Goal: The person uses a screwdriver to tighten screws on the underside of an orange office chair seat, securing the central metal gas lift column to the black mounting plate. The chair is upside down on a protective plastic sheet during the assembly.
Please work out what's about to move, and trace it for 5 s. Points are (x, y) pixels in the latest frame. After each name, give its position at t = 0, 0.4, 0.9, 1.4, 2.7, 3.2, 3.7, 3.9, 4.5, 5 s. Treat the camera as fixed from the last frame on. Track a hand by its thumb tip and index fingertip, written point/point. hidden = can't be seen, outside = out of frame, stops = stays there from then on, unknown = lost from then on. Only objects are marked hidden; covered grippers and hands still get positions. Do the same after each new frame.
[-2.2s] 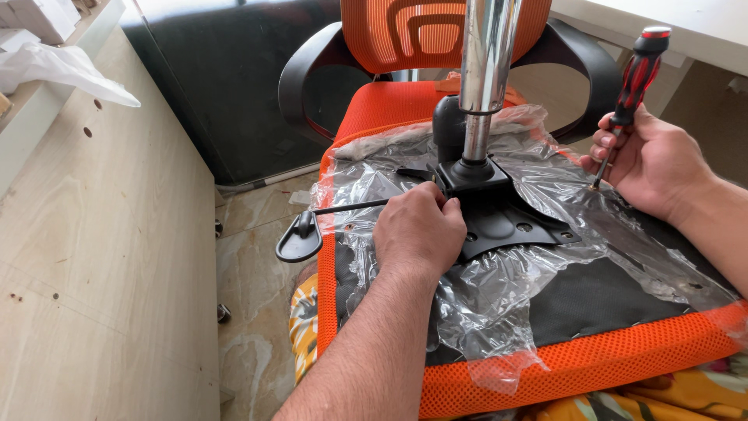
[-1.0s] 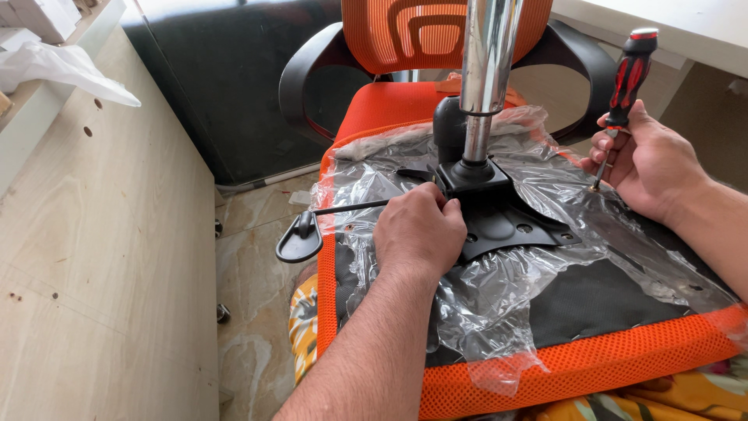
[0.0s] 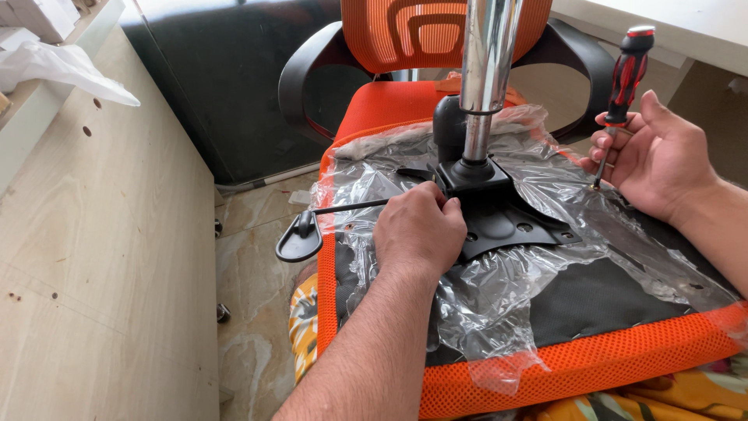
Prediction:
red and black screwdriver: (621, 99) (620, 98) (625, 99) (626, 101) (635, 100) (629, 99) (628, 98) (631, 99) stops
right hand: (650, 93)/(610, 122) (626, 104)/(604, 122) (646, 93)/(605, 125) (645, 95)/(606, 129) (645, 98)/(613, 124) (649, 100)/(611, 127) stops

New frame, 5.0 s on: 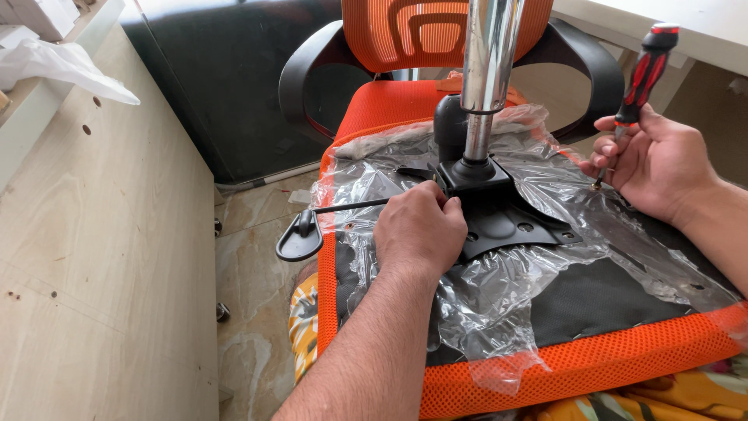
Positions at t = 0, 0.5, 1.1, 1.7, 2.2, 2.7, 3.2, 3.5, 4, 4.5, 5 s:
red and black screwdriver: (635, 98) (636, 99) (628, 97) (622, 101) (603, 107) (490, 179) (492, 198) stops
left hand: (453, 202)/(442, 212) (453, 202)/(442, 212) (453, 202)/(442, 214) (453, 202)/(442, 213) (452, 203)/(442, 213) (492, 195)/(450, 196) (470, 189)/(447, 203) stops
right hand: (652, 100)/(606, 127) (651, 97)/(620, 132) (650, 99)/(613, 129) (649, 95)/(608, 131) (619, 110)/(589, 129) (529, 200)/(522, 181) (539, 175)/(535, 166) (588, 182)/(584, 161) stops

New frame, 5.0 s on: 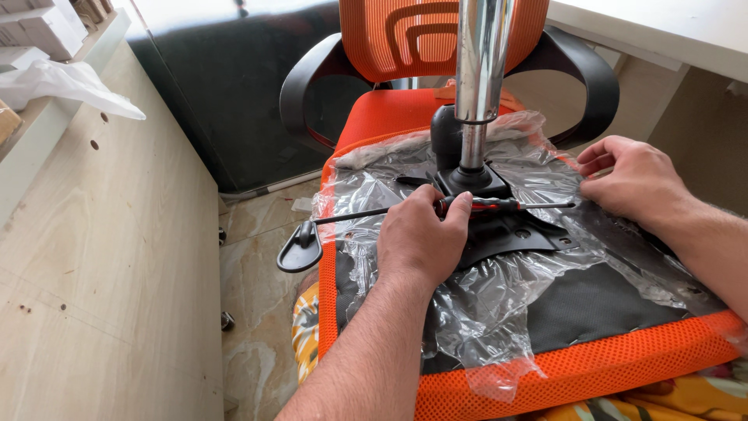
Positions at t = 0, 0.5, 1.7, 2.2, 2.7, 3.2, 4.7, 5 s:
red and black screwdriver: (490, 205) (490, 206) (489, 207) (446, 195) (398, 184) (387, 178) (383, 179) (390, 180)
left hand: (464, 198)/(442, 211) (466, 198)/(442, 211) (462, 200)/(441, 215) (394, 176)/(402, 207) (344, 187)/(367, 198) (331, 189)/(351, 188) (329, 191)/(351, 192) (333, 189)/(357, 189)

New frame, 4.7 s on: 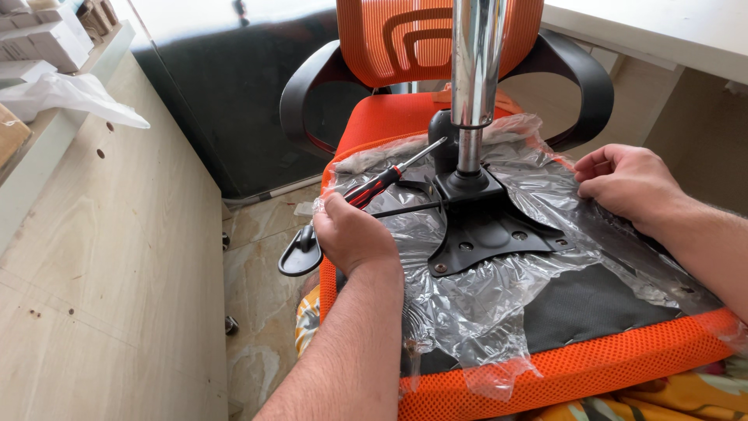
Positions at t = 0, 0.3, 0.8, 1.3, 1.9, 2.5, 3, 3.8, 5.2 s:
red and black screwdriver: (381, 182) (388, 182) (386, 180) (390, 184) (390, 184) (412, 188) (412, 188) (416, 187) (418, 187)
left hand: (328, 194)/(350, 195) (332, 192)/(356, 192) (328, 193)/(351, 192) (337, 194)/(355, 200) (345, 189)/(355, 202) (392, 181)/(389, 201) (395, 179)/(390, 203) (400, 179)/(394, 201) (405, 182)/(397, 206)

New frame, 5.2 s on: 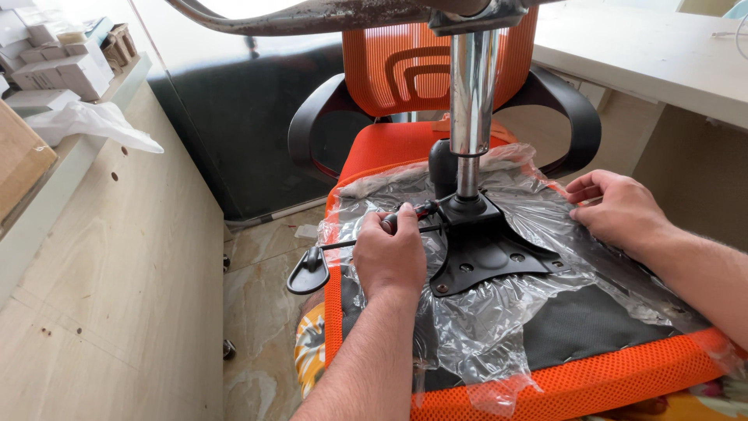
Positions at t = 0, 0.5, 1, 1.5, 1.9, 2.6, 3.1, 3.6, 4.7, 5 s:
right hand: (575, 215)/(570, 195) (573, 213)/(572, 195) (577, 209)/(572, 191) (581, 209)/(575, 192) (579, 212)/(579, 193) (573, 214)/(586, 212) (574, 214)/(585, 213) (575, 214)/(589, 213) stops

